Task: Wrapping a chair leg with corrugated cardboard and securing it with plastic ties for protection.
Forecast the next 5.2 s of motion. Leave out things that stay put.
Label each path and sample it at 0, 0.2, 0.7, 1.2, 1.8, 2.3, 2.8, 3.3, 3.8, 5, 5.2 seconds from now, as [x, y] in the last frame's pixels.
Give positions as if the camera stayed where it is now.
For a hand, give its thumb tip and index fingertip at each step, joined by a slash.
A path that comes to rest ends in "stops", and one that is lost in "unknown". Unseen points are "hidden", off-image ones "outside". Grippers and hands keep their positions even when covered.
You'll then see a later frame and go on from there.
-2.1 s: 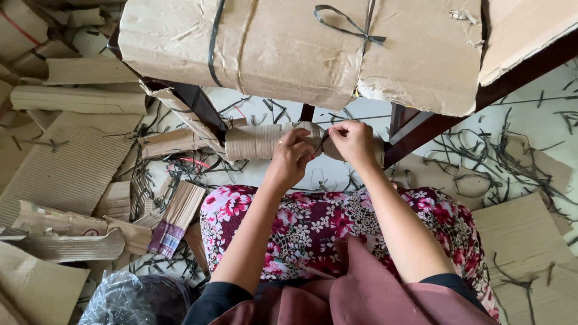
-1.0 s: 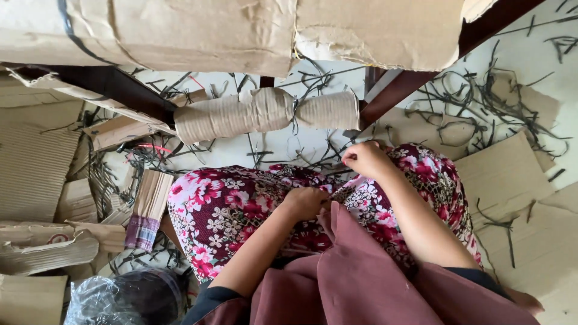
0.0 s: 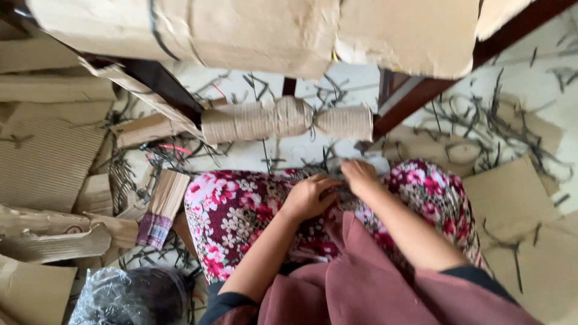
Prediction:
black-handled scissors: [338, 177] [343, 164] [372, 184] [341, 174] [347, 169] [339, 166] [331, 162] [323, 159] [356, 175] [311, 167] [311, 167]
left hand: [334, 198]/[338, 184] [312, 152]/[318, 135] [301, 113]/[305, 113] [306, 124]/[303, 121] [306, 125]/[303, 104] [299, 118]/[305, 113] [297, 115]/[302, 114] [295, 117]/[302, 120] [325, 190]/[317, 187] [329, 212]/[317, 210] [329, 213]/[318, 210]
right hand: [348, 171]/[345, 166] [369, 178]/[371, 165] [372, 199]/[381, 196] [355, 171]/[359, 200] [369, 167]/[370, 196] [360, 161]/[356, 195] [361, 160]/[329, 193] [339, 154]/[321, 180] [362, 189]/[375, 194] [334, 167]/[338, 167] [342, 170]/[341, 165]

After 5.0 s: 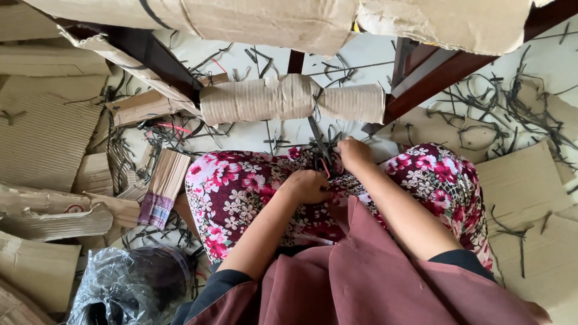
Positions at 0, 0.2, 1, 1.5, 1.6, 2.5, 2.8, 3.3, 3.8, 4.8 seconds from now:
black plastic tie: hidden hidden hidden hidden hidden [231, 130] [260, 125] [293, 137] [314, 145] [299, 144]
left hand: [333, 196]/[320, 193] [333, 197]/[321, 193] [215, 175]/[219, 165] [190, 203]/[191, 202] [185, 204]/[190, 205] [189, 204]/[188, 206] [189, 202]/[188, 203] [173, 170]/[174, 162] [310, 163]/[310, 163] [308, 165]/[307, 161]
right hand: [338, 148]/[342, 148] [347, 152]/[347, 147] [341, 168]/[338, 156] [209, 161]/[197, 155] [206, 161]/[195, 152] [240, 144]/[241, 147] [281, 146]/[282, 144] [298, 170]/[304, 166] [308, 184]/[317, 178] [316, 159]/[314, 158]

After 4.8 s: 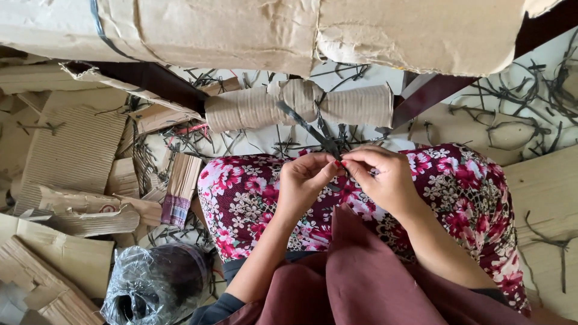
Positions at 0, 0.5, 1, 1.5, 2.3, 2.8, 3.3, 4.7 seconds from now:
black plastic tie: [327, 144] [333, 143] [340, 147] [338, 150] [336, 161] [341, 165] [345, 165] [384, 144]
left hand: [337, 165]/[336, 161] [340, 167]/[339, 164] [343, 171]/[341, 168] [341, 170]/[339, 160] [335, 161]/[334, 163] [339, 163]/[340, 163] [345, 172]/[335, 144] [267, 158]/[265, 161]
right hand: [345, 159]/[343, 158] [347, 164]/[348, 164] [354, 164]/[349, 168] [347, 168]/[344, 170] [347, 171]/[349, 177] [352, 176]/[350, 177] [348, 164]/[353, 164] [397, 137]/[394, 135]

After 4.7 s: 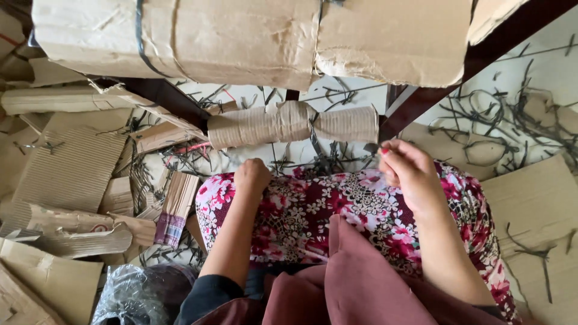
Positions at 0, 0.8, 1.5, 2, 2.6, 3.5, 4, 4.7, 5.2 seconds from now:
black plastic tie: [372, 155] [344, 133] [338, 147] [335, 144] [334, 146] [349, 127] [352, 130] [341, 129] [348, 136]
left hand: [260, 171]/[258, 174] [332, 152]/[342, 150] [332, 159]/[324, 151] [342, 152]/[345, 148] [344, 151]/[345, 149] [344, 171]/[347, 170] [347, 134]/[352, 122] [339, 148]/[311, 106] [338, 151]/[337, 116]
right hand: [383, 149]/[381, 147] [348, 127]/[348, 124] [343, 139]/[341, 113] [335, 138]/[335, 122] [337, 139]/[334, 126] [354, 143]/[346, 134] [359, 142]/[354, 142] [347, 132]/[351, 123] [350, 148]/[352, 148]

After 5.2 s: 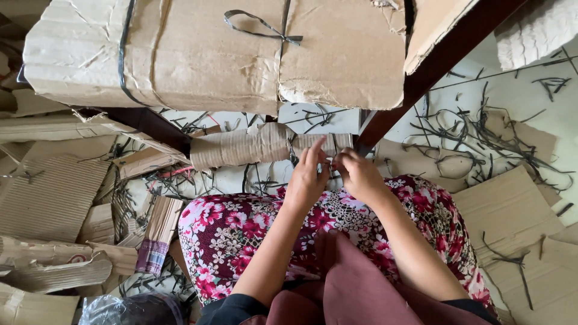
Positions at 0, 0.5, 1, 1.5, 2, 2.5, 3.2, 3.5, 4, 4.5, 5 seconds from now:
black plastic tie: [334, 153] [334, 151] [323, 155] [329, 142] [332, 145] [334, 151] [330, 138] [330, 140] [331, 143] [329, 145] [323, 143]
left hand: [325, 168]/[323, 135] [328, 172]/[331, 170] [333, 176]/[334, 180] [311, 152]/[315, 141] [324, 134]/[327, 133] [333, 141]/[331, 142] [321, 151]/[322, 123] [323, 150]/[320, 132] [329, 148]/[327, 147] [316, 133]/[315, 134] [302, 212]/[305, 211]
right hand: [337, 165]/[338, 165] [338, 161]/[332, 162] [326, 119]/[318, 120] [354, 156]/[342, 147] [338, 154]/[336, 155] [340, 165]/[335, 166] [332, 145]/[333, 146] [329, 149]/[330, 149] [329, 156]/[327, 153] [341, 166]/[335, 162] [321, 184]/[316, 182]

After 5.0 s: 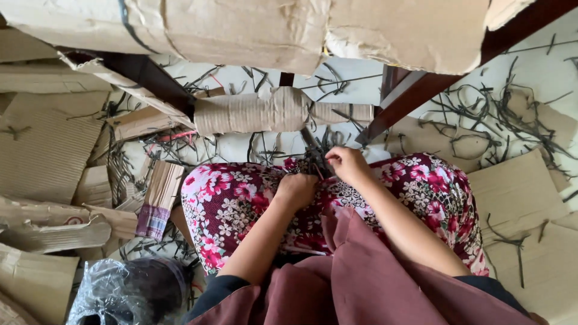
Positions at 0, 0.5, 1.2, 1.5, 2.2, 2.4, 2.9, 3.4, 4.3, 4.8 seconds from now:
black plastic tie: hidden [313, 158] [325, 168] [326, 166] [338, 173] [337, 172] [335, 158] [348, 165] [333, 170] [381, 154]
left hand: [309, 188]/[312, 187] [318, 194]/[313, 193] [317, 159]/[316, 159] [321, 161]/[321, 162] [334, 170]/[336, 166] [333, 172]/[335, 167] [299, 141]/[310, 145] [333, 169]/[329, 159] [290, 148]/[293, 148] [304, 180]/[306, 176]
right hand: [332, 161]/[327, 158] [309, 158]/[316, 156] [329, 179]/[330, 164] [329, 171]/[327, 165] [333, 172]/[335, 161] [338, 169]/[340, 168] [362, 160]/[364, 163] [362, 156]/[361, 166] [349, 167]/[351, 174] [405, 146]/[396, 149]

